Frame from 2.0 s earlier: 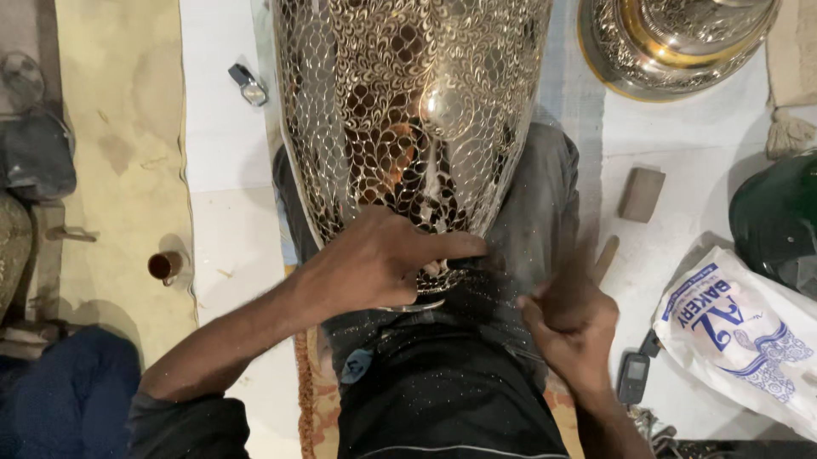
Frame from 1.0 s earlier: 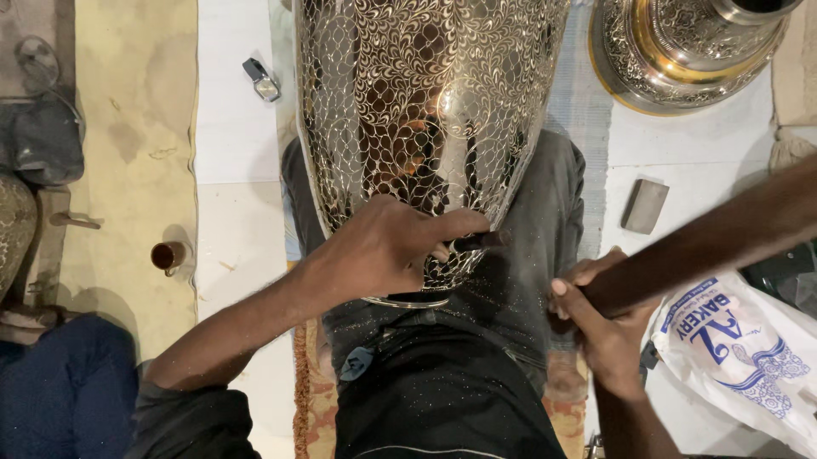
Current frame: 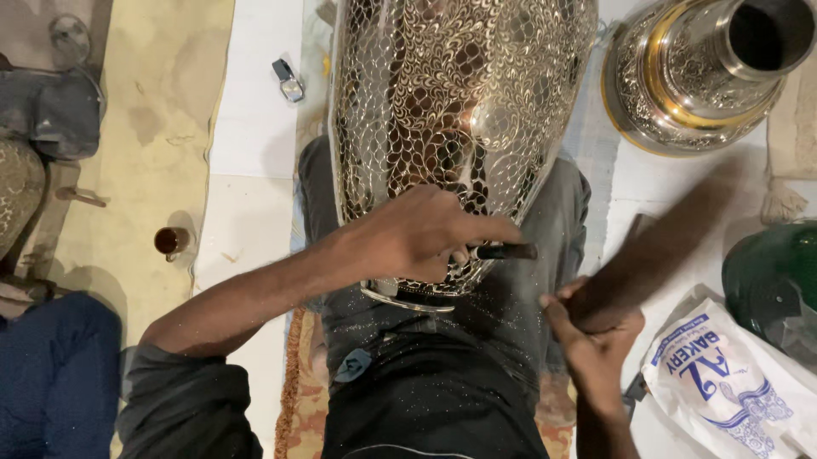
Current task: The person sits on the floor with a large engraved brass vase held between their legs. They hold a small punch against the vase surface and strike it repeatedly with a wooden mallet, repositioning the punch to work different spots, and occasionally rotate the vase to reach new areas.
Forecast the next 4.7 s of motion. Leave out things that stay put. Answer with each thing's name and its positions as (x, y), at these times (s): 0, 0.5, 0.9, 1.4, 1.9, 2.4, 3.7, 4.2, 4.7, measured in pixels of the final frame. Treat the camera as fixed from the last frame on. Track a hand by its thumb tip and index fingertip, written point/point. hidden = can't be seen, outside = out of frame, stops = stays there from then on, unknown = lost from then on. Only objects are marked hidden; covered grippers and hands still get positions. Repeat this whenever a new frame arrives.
wooden mallet stick: (654, 249) (564, 235) (571, 237) (698, 287) (614, 294) (565, 260) (541, 259) (547, 263) (583, 265)
small dark metal punch: (503, 252) (510, 255) (508, 257) (508, 262) (507, 267) (506, 273) stops
left hand: (454, 243)/(513, 239) (477, 248)/(519, 236) (481, 244)/(522, 244) (491, 250)/(523, 251) (484, 245)/(525, 264) (476, 245)/(525, 271) (443, 243)/(517, 258) (465, 243)/(517, 267) (470, 245)/(515, 273)
right hand: (557, 306)/(569, 302) (551, 310)/(559, 302) (541, 309)/(554, 309) (548, 308)/(569, 308) (524, 310)/(536, 312) (522, 308)/(535, 305) (494, 322)/(514, 316) (506, 322)/(520, 311) (511, 315)/(530, 310)

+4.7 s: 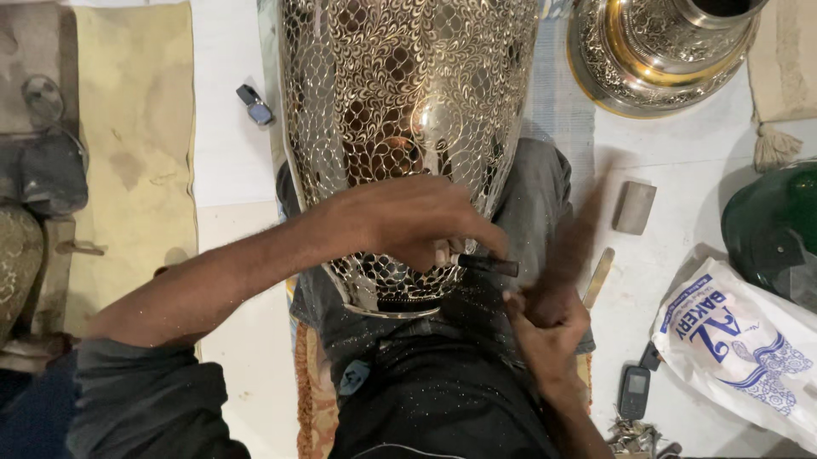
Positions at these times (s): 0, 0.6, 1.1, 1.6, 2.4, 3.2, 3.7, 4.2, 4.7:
wooden mallet stick: (574, 242) (546, 249) (581, 272) (619, 307) (526, 238) (524, 248) (519, 229) (492, 218) (490, 98)
small dark metal punch: (486, 265) (486, 269) (486, 272) (484, 276) (472, 244) (479, 247) (480, 245) (437, 221) (427, 228)
left hand: (451, 241)/(500, 263) (448, 243)/(498, 273) (450, 248)/(493, 272) (461, 247)/(504, 266) (426, 249)/(482, 223) (428, 244)/(491, 226) (440, 244)/(495, 226) (398, 242)/(432, 194) (401, 253)/(421, 207)
right hand: (509, 303)/(528, 295) (498, 299)/(513, 297) (497, 289)/(517, 291) (504, 289)/(506, 298) (493, 295)/(509, 286) (515, 311)/(521, 298) (513, 301)/(525, 287) (499, 291)/(520, 283) (528, 224)/(544, 202)

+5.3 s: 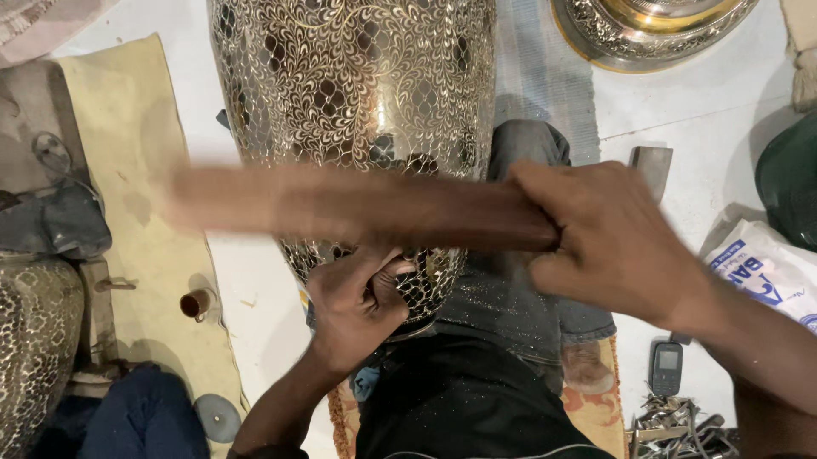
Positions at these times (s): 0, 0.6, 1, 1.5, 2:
wooden mallet stick: (368, 208) (354, 175) (377, 213) stops
right hand: (536, 257)/(530, 219) (537, 233)/(529, 203) (528, 252)/(531, 213) (531, 245)/(526, 213) (529, 243)/(517, 210)

